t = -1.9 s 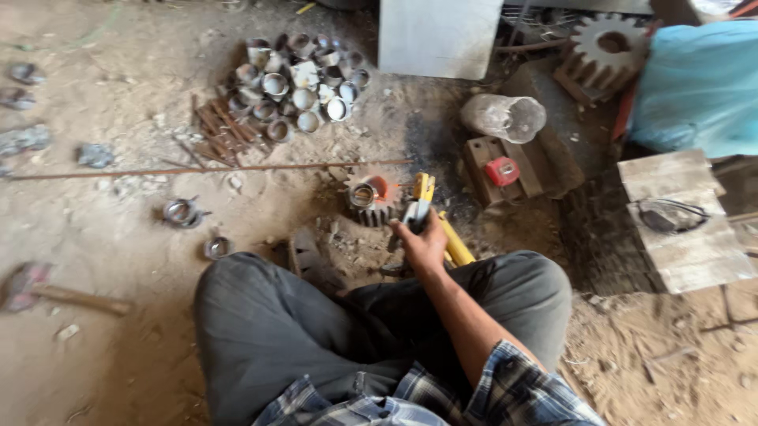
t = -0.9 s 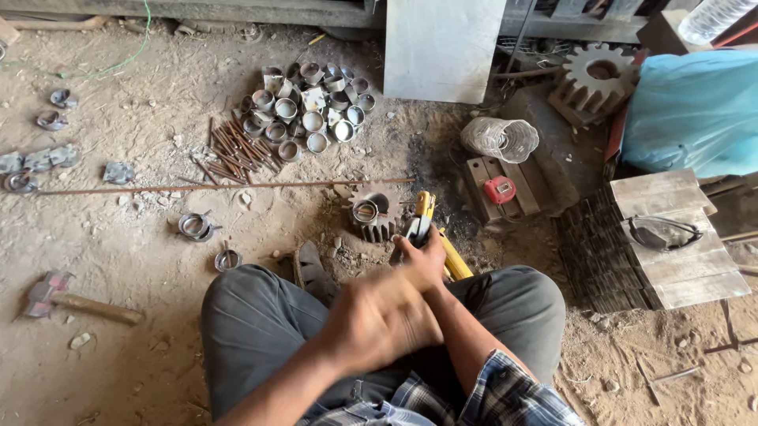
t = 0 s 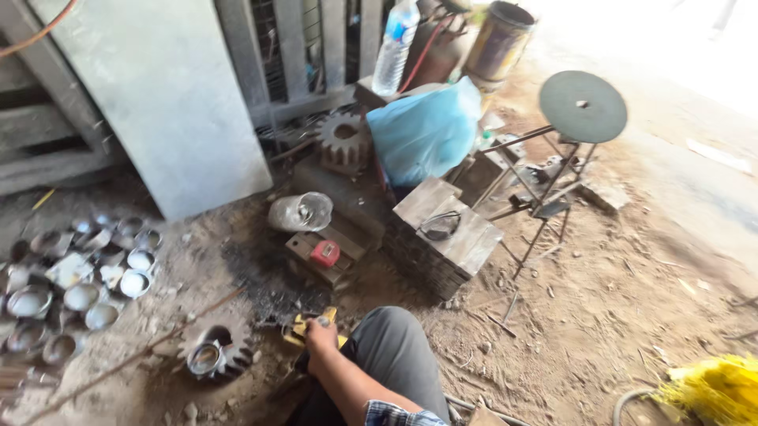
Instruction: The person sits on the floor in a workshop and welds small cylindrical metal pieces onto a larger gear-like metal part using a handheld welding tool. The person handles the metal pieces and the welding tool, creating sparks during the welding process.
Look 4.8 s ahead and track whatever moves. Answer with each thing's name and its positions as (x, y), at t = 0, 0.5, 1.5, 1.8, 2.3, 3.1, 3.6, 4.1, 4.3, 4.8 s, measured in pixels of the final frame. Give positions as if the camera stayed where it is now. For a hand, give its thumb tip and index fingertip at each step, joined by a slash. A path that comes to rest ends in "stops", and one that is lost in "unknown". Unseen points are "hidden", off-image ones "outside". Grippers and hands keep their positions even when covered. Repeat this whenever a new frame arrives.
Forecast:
welded metal ring with pin and plate: (206, 357) (206, 357) (225, 318) (230, 317) (217, 332) outside outside stops
left hand: (319, 391)/(312, 373) (299, 407)/(293, 388) (246, 342)/(225, 329) (246, 340)/(228, 334) (209, 335)/(208, 335) outside outside outside outside outside
right hand: (307, 321)/(311, 322) (330, 291)/(347, 262) (306, 297)/(310, 279) (307, 295)/(310, 279) (310, 300)/(313, 284) (324, 313)/(327, 303) outside outside outside outside

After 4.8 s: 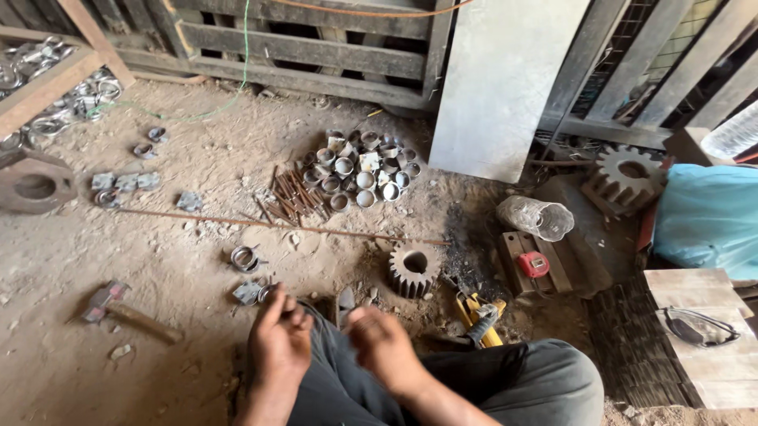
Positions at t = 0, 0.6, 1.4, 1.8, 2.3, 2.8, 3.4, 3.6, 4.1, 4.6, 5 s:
short metal pipe sleeve: (366, 180) (366, 180) (366, 180) (366, 180) (366, 180) (366, 180) (366, 180) (363, 187) (370, 196) (407, 269) (406, 269)
left hand: (278, 292)/(283, 288) (284, 296)/(302, 311) (344, 310)/(346, 309) (318, 303)/(336, 294) (310, 320)/(301, 313) (315, 317)/(305, 307) (325, 333)/(316, 323) (329, 340)/(321, 328) (318, 321)/(310, 312) (320, 314)/(310, 310) (319, 315)/(311, 308)
right hand: (351, 317)/(345, 334) (366, 316)/(364, 331) (398, 340)/(398, 351) (394, 343)/(395, 340) (380, 354)/(383, 349) (386, 335)/(389, 332) (359, 213)/(359, 202) (351, 213)/(354, 200) (372, 196)/(375, 197) (390, 298)/(398, 277) (441, 255)/(447, 241)

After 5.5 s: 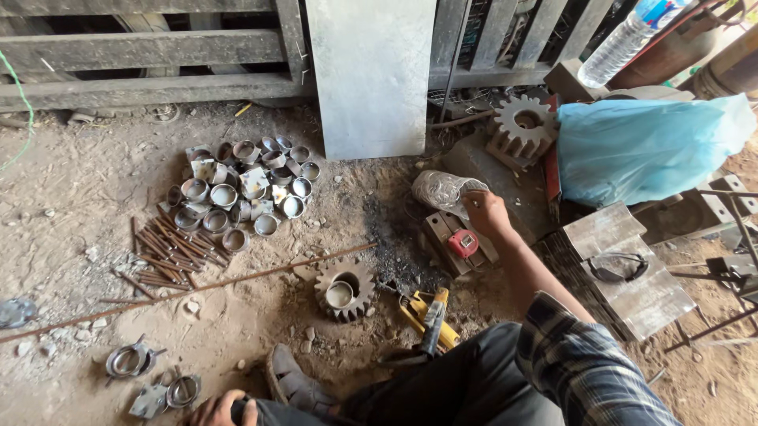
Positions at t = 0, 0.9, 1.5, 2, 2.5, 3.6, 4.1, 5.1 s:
short rusty metal rod: hidden hidden hidden hidden hidden hidden (337, 355) (368, 398)
left hand: (254, 398)/(241, 387) (256, 405)/(240, 398) (253, 416)/(240, 411) (246, 424)/(234, 416) (246, 421)/(235, 417) (149, 286)/(153, 304) (336, 391)/(344, 392) outside/(357, 377)
right hand: (463, 199)/(462, 194) (465, 205)/(467, 200) (395, 339)/(387, 338) (386, 360)/(383, 353) (366, 365)/(366, 357) unknown

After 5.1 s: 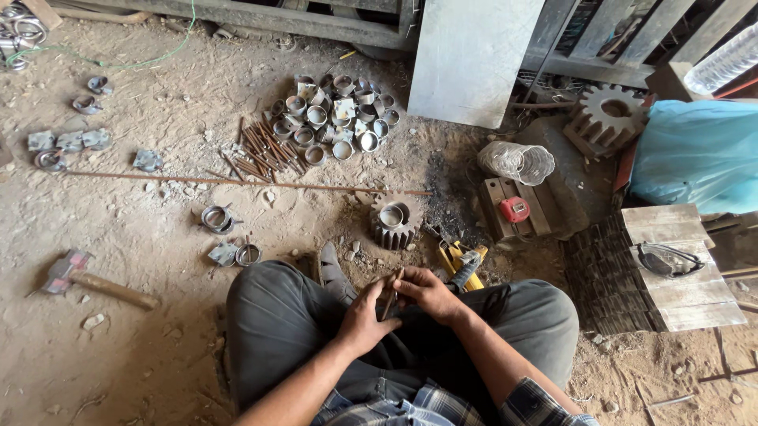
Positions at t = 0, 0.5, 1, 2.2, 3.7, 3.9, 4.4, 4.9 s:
thin shiny metal ring: (386, 303) (386, 295) (381, 297) (373, 301) stops
short rusty metal rod: (392, 293) (395, 285) (396, 286) (433, 232) (440, 233) stops
left hand: (399, 323)/(387, 274) (397, 304)/(389, 278) (396, 308)/(386, 283) (388, 312)/(380, 288) stops
right hand: (395, 283)/(390, 287) (400, 278)/(396, 282) (401, 277)/(396, 281) (455, 236)/(450, 228) (505, 226)/(434, 209) (506, 226)/(434, 209) (506, 226)/(433, 210) (498, 228)/(436, 212)

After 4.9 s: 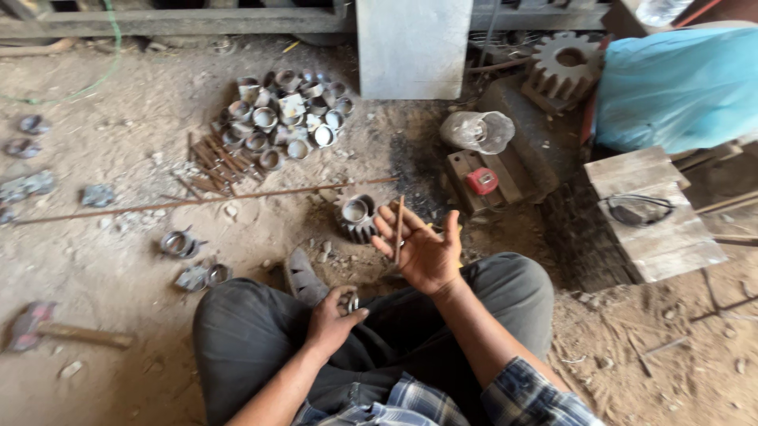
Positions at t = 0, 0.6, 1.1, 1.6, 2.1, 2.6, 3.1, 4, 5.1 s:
short metal pipe sleeve: (354, 211) (354, 211) (354, 211) (354, 211) (354, 211) (354, 211) (354, 211) (365, 213) (359, 278)
thin shiny metal ring: (351, 303) (351, 301) (354, 299) (355, 301) (357, 302) (357, 301) (356, 299) (357, 292) (348, 283)
short rusty metal rod: (399, 230) (401, 225) (371, 250) (384, 232) (387, 227) (388, 227) (389, 225) hidden hidden
left hand: (364, 313)/(354, 290) (366, 310)/(354, 287) (367, 311)/(356, 290) (370, 312)/(360, 289) (372, 313)/(360, 289) (372, 311)/(361, 287) (370, 311)/(359, 287) (358, 289)/(361, 292) (343, 281)/(341, 278)
right hand: (459, 210)/(393, 204) (451, 206)/(394, 202) (423, 220)/(360, 223) (449, 215)/(382, 208) (455, 212)/(389, 200) (454, 210)/(389, 199) (435, 210)/(382, 210) (363, 235)/(368, 218) (370, 295)/(370, 284)

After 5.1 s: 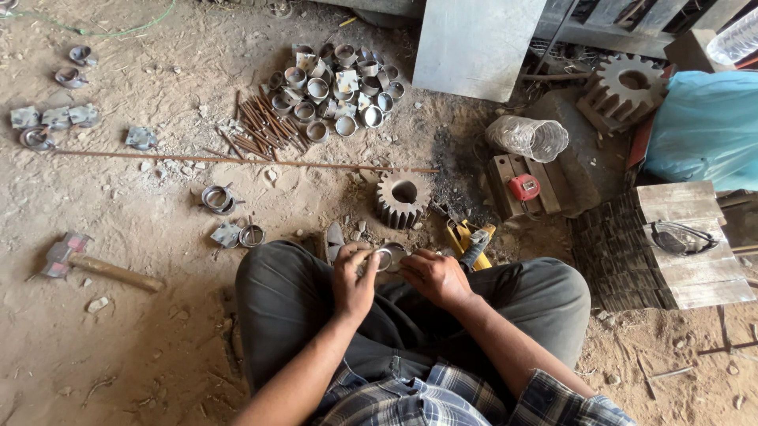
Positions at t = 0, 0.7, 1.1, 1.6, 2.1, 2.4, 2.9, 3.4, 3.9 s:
short metal pipe sleeve: (393, 256) (382, 265) (384, 268) (383, 269) (382, 271) (387, 272) (388, 271) (383, 269) (383, 267)
short rusty metal rod: hidden (412, 257) (411, 261) (413, 265) (408, 272) (410, 270) (411, 277) (409, 268) (413, 266)
left hand: (377, 256)/(375, 253) (376, 257)/(375, 251) (375, 256)/(375, 251) (377, 258)/(377, 253) (389, 268)/(383, 264) (401, 277)/(389, 264) (402, 283)/(391, 262) (398, 279)/(385, 263) (398, 277)/(383, 255)
right hand: (403, 273)/(404, 263) (423, 265)/(420, 256) (416, 268)/(414, 260) (416, 271)/(416, 262) (410, 278)/(409, 267) (410, 275)/(415, 273) (412, 271)/(416, 272) (419, 272)/(416, 269) (418, 271)/(416, 264)

